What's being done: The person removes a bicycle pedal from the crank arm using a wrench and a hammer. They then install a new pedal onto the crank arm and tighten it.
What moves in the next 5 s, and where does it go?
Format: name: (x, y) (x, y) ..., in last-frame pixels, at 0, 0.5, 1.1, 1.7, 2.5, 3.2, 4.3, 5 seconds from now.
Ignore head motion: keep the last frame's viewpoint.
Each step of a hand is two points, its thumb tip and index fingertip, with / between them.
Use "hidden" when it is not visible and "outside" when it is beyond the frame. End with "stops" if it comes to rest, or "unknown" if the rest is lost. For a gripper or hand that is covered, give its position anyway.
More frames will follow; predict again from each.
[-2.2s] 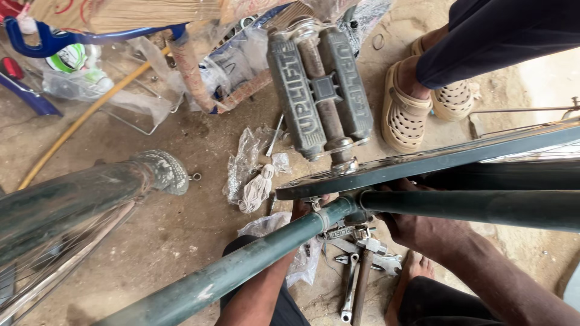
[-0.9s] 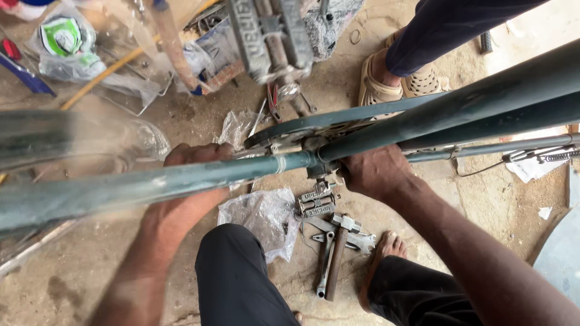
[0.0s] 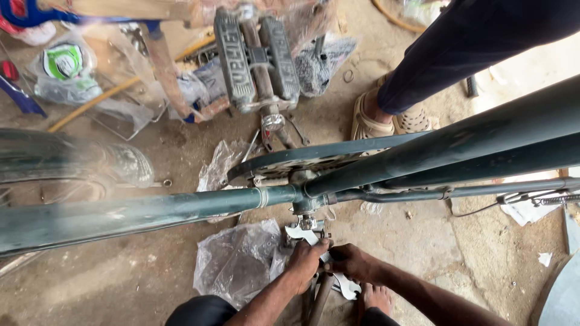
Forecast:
large flat steel wrench: (315, 246) (359, 212) (339, 207) (332, 209) (323, 211) hidden hidden hidden
grey UPLIFT pedal: (256, 58) (256, 58) (260, 57) (281, 52) (280, 49) (300, 48) (332, 50) (362, 47)
left hand: (325, 240)/(330, 249) (299, 220)/(303, 208) (323, 228)/(331, 221) (317, 228)/(322, 217) (279, 215)/(301, 201) (291, 209)/(290, 206) (296, 199)/(300, 195) (295, 196)/(296, 196)
right hand: (325, 267)/(331, 269) (362, 222)/(365, 220) (336, 210)/(335, 208) (325, 210)/(326, 207) (315, 219)/(320, 216) (303, 204)/(309, 197) (301, 173)/(305, 170) (288, 177)/(288, 176)

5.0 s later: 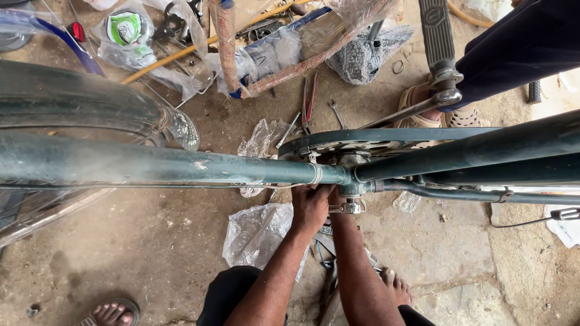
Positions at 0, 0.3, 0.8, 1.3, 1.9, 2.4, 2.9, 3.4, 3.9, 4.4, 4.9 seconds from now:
large flat steel wrench: hidden hidden hidden hidden (275, 194) (260, 192) hidden hidden hidden hidden hidden
chrome crank arm: (341, 208) (328, 210) (304, 214) (428, 218) stops
grey UPLIFT pedal: (438, 32) (461, 43) (410, 107) (324, 120) stops
left hand: (331, 182)/(331, 182) (309, 181)/(305, 178) (204, 157)/(216, 151) (200, 162)/(192, 153) (256, 215)/(259, 185) (253, 200)/(257, 184) (269, 175)/(268, 166) (286, 169)/(286, 162) (277, 164)/(271, 167) (264, 168)/(260, 162) (261, 167)/(255, 166)
right hand: (323, 163)/(323, 162) (297, 171)/(294, 171) (265, 166)/(256, 168) (250, 168)/(250, 163) (266, 201)/(263, 199) (373, 207)/(370, 194) (381, 179)/(381, 169) (375, 183)/(371, 170) (367, 177)/(366, 165) (365, 175)/(366, 161) (367, 172)/(367, 158)

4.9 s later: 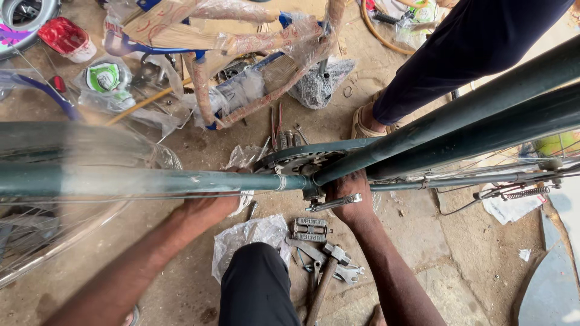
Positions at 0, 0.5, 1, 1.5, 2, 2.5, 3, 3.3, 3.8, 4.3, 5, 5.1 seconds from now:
large flat steel wrench: hidden hidden hidden (239, 170) (226, 205) (253, 237) (258, 235) (258, 235) (258, 235) (251, 240) (277, 230) (278, 235)
chrome crank arm: (334, 203) (334, 203) (334, 203) (334, 203) (334, 203) (338, 202) (349, 202) (323, 203) (321, 204) (318, 208) stops
grey UPLIFT pedal: (288, 139) (288, 139) (288, 139) (288, 139) (288, 139) (288, 139) (219, 131) (250, 95) (262, 88) (269, 89) stops
left hand: (239, 186)/(234, 186) (243, 182)/(245, 171) (244, 170)/(238, 172) (211, 167)/(208, 171) (220, 217)/(213, 194) (249, 225)/(239, 221) (217, 153)/(241, 146) (254, 139)/(277, 131) (242, 139)/(248, 140) (273, 226)/(270, 212) (286, 205)/(287, 204) (291, 207)/(290, 205)
right hand: (329, 180)/(328, 168) (330, 181)/(328, 168) (327, 181)/(328, 164) (325, 182)/(327, 166) (335, 178)/(332, 166) (350, 181)/(370, 175) (379, 202)/(380, 194) (326, 203)/(326, 196) (316, 199)/(316, 194) (311, 232)/(313, 225) (263, 249)/(268, 243) (267, 252)/(274, 252)

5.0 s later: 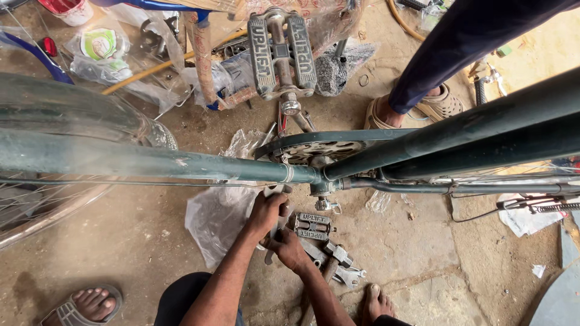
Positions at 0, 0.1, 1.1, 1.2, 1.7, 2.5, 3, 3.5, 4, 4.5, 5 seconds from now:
large flat steel wrench: (276, 224) (277, 228) (361, 226) (359, 222) (341, 201) hidden hidden hidden hidden hidden hidden
left hand: (288, 198)/(288, 197) (293, 200)/(292, 198) (301, 201)/(292, 187) (302, 201)/(296, 186) (320, 221)/(320, 207) (300, 176)/(298, 176) (309, 182)/(309, 179) (307, 182)/(309, 180) (309, 183)/(309, 181) (317, 191)/(312, 185) (310, 188)/(311, 184)
right hand: (260, 242)/(265, 236) (264, 245)/(271, 246) (362, 234)/(360, 230) (363, 228)/(361, 224) (332, 199)/(331, 193) (335, 187)/(333, 181) (335, 195)/(336, 186) (328, 176)/(327, 172) (330, 173)/(329, 172) (331, 175)/(332, 177) (310, 172)/(312, 171)

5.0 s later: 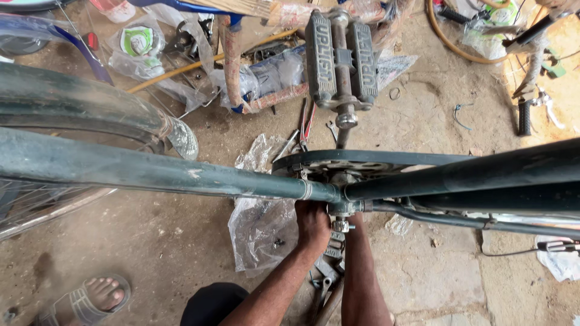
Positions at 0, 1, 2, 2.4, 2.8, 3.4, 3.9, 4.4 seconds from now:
hammer with brown handle: (333, 303) (333, 303) (333, 303) (341, 289) (356, 239) (328, 263) (321, 259) (326, 256)
chrome crank arm: (340, 225) (326, 226) stops
grey UPLIFT pedal: (342, 59) (375, 61) (376, 88) stops
left hand: (328, 202)/(328, 197) (320, 196)/(312, 191) (310, 187)/(311, 188) (309, 186)/(309, 186) (311, 186)/(310, 191) (320, 191)/(317, 187) (324, 196)/(322, 194) (321, 195)/(319, 190)
right hand: (329, 185)/(331, 184) (311, 180)/(313, 179) (362, 248)/(369, 256) (323, 281)/(333, 285) (335, 228)/(347, 230) (311, 233)/(323, 221) (299, 196)/(301, 189) (312, 185)/(310, 182)

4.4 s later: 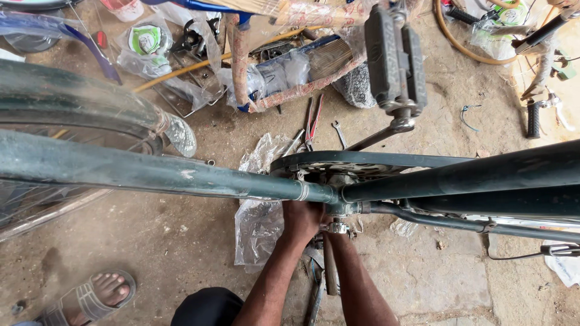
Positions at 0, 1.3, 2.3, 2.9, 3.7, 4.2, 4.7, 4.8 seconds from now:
hammer with brown handle: (329, 255) (327, 260) (308, 224) (355, 251) (368, 236) (365, 237) (378, 285) (403, 291)
chrome crank arm: (334, 227) (329, 228) (309, 225) (312, 224) (308, 239) (299, 245) (306, 235) (307, 234)
grey UPLIFT pedal: (396, 60) (408, 65) (461, 89) (462, 114) (406, 133) (400, 135) (406, 133) (406, 133)
left hand: (324, 195)/(323, 190) (337, 189)/(337, 193) (294, 194)/(288, 190) (294, 207)/(288, 214) (291, 212)/(290, 201) (260, 189)/(275, 186) (262, 185)/(291, 187) (263, 186)/(291, 189)
right hand: (316, 184)/(314, 181) (330, 177)/(318, 177) (313, 183)/(289, 187) (331, 243)/(337, 233) (355, 235)/(357, 210) (348, 227)/(356, 210) (374, 288)/(374, 266) (394, 307)/(406, 265)

